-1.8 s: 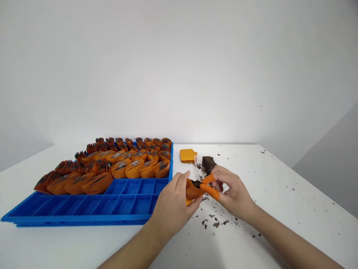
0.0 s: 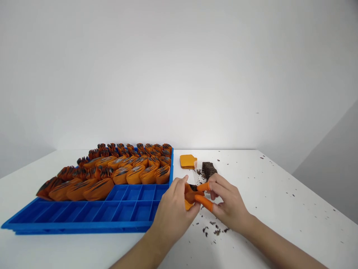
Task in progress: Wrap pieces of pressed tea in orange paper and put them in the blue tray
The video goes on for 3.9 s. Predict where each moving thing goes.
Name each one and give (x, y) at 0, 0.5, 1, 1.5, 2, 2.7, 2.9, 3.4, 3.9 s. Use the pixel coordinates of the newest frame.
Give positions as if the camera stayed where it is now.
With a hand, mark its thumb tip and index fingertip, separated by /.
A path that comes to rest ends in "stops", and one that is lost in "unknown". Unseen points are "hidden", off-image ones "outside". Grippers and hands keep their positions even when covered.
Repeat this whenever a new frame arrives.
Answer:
orange paper wrapper: (191, 195) (192, 195) (194, 197) (197, 196) (198, 199) (199, 198) (204, 202) (194, 200) (103, 192)
left hand: (192, 198)/(191, 176) (189, 200)/(191, 177) (190, 199)/(193, 180) (200, 201)/(195, 183) (196, 192)/(200, 193) (187, 186)/(187, 189) (191, 191)/(192, 194) (190, 190)/(191, 193) (106, 188)/(101, 194)
right hand: (200, 195)/(202, 193) (197, 201)/(196, 196) (199, 202)/(197, 197) (205, 194)/(205, 196) (206, 190)/(205, 192) (204, 192)/(204, 182) (205, 191)/(209, 193) (205, 193)/(208, 193) (205, 199)/(204, 193)

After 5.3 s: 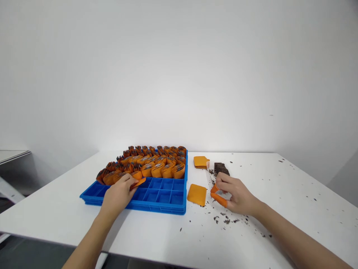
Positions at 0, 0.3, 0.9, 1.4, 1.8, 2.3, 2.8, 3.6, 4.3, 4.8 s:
orange paper wrapper: (138, 183) (136, 179) (145, 180) stops
orange paper wrapper: (197, 195) (197, 195) (197, 195) (197, 195) (197, 195) (199, 193) (198, 186) (203, 175) (204, 181) (209, 189)
left hand: (137, 182)/(136, 184) (141, 178)/(134, 185) (143, 182)/(140, 185) (143, 179)/(138, 177) (177, 186)/(177, 186) (198, 202)/(193, 198) (198, 192)/(196, 197) (200, 177)/(199, 182) (205, 184)/(208, 174) (205, 190)/(212, 195)
right hand: (214, 193)/(215, 193) (214, 193)/(214, 194) (214, 194)/(216, 195) (214, 195)/(214, 195) (216, 188)/(219, 191) (217, 182)/(221, 186) (216, 184)/(219, 188) (213, 185)/(213, 176) (216, 183)/(220, 186) (215, 187)/(219, 193)

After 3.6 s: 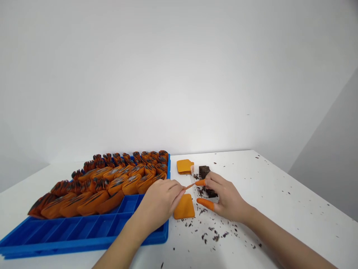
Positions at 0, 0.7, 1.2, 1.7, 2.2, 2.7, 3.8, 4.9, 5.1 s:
orange paper wrapper: (187, 188) (189, 197) (196, 205) (192, 207) (192, 207) (190, 204) stops
dark pressed tea piece: hidden hidden hidden hidden hidden (211, 183) (199, 197) (195, 205) (197, 207)
left hand: (184, 190)/(183, 196) (191, 199)/(193, 185) (191, 206)/(199, 209) (200, 207)/(199, 215) (199, 207)/(185, 213) (201, 203)/(198, 203) (205, 210)/(190, 193) (198, 208)/(191, 194) (196, 208)/(189, 195)
right hand: (199, 198)/(199, 186) (203, 196)/(207, 198) (202, 201)/(207, 206) (216, 181)/(215, 181) (214, 184)/(215, 179) (214, 178)/(216, 180) (209, 189)/(211, 193) (201, 205)/(203, 203) (202, 205)/(206, 205)

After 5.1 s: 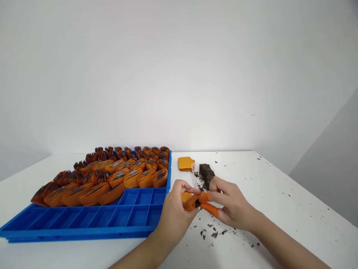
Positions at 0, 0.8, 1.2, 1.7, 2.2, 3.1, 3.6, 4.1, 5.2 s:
orange paper wrapper: (190, 200) (192, 202) (192, 204) (108, 195) (106, 196) hidden hidden hidden hidden
orange paper wrapper: hidden hidden hidden (184, 206) (184, 206) (189, 205) (188, 199) (189, 202) (188, 205)
left hand: (197, 205)/(190, 191) (196, 201)/(198, 202) (197, 204)/(199, 204) (122, 191)/(119, 195) (108, 194)/(106, 201) (188, 211)/(187, 202) (188, 201)/(189, 209) (187, 202)/(187, 209) (199, 207)/(207, 205)
right hand: (203, 202)/(207, 202) (204, 199)/(204, 190) (205, 195)/(206, 198) (204, 195)/(202, 182) (204, 197)/(203, 186) (204, 200)/(202, 190) (203, 202)/(202, 194) (211, 195)/(206, 191) (207, 200)/(208, 203)

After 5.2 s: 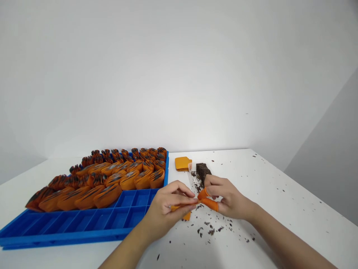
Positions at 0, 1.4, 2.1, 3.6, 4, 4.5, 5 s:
orange paper wrapper: (183, 204) (186, 202) (185, 204) (187, 209) (190, 208) (181, 202) (106, 198)
dark pressed tea piece: hidden (205, 179) (190, 198) (194, 204) (193, 209) hidden hidden
left hand: (194, 206)/(201, 203) (200, 209)/(193, 198) (200, 213)/(193, 197) (196, 210)/(199, 203) (202, 219)/(203, 206) (186, 200)/(190, 204) (114, 192)/(114, 194)
right hand: (202, 198)/(203, 201) (209, 173)/(209, 176) (200, 193)/(199, 196) (200, 210)/(202, 197) (200, 213)/(205, 205) (203, 226)/(203, 201) (199, 212)/(205, 204)

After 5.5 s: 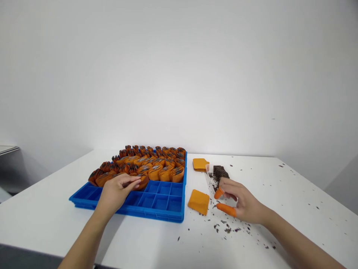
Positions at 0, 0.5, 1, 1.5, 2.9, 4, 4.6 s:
orange paper wrapper: (199, 202) (199, 202) (199, 202) (199, 202) (208, 189) (210, 194) (210, 201)
left hand: (141, 180)/(142, 179) (143, 180)/(143, 182) (142, 179)/(137, 179) (181, 193)/(178, 195) (209, 194)/(209, 196) (216, 198)/(221, 201) (216, 205)/(221, 205)
right hand: (217, 203)/(221, 201) (217, 205)/(220, 202) (217, 210)/(220, 205) (216, 199)/(227, 203) (219, 187)/(221, 192) (220, 203)/(224, 202) (229, 179)/(229, 174)

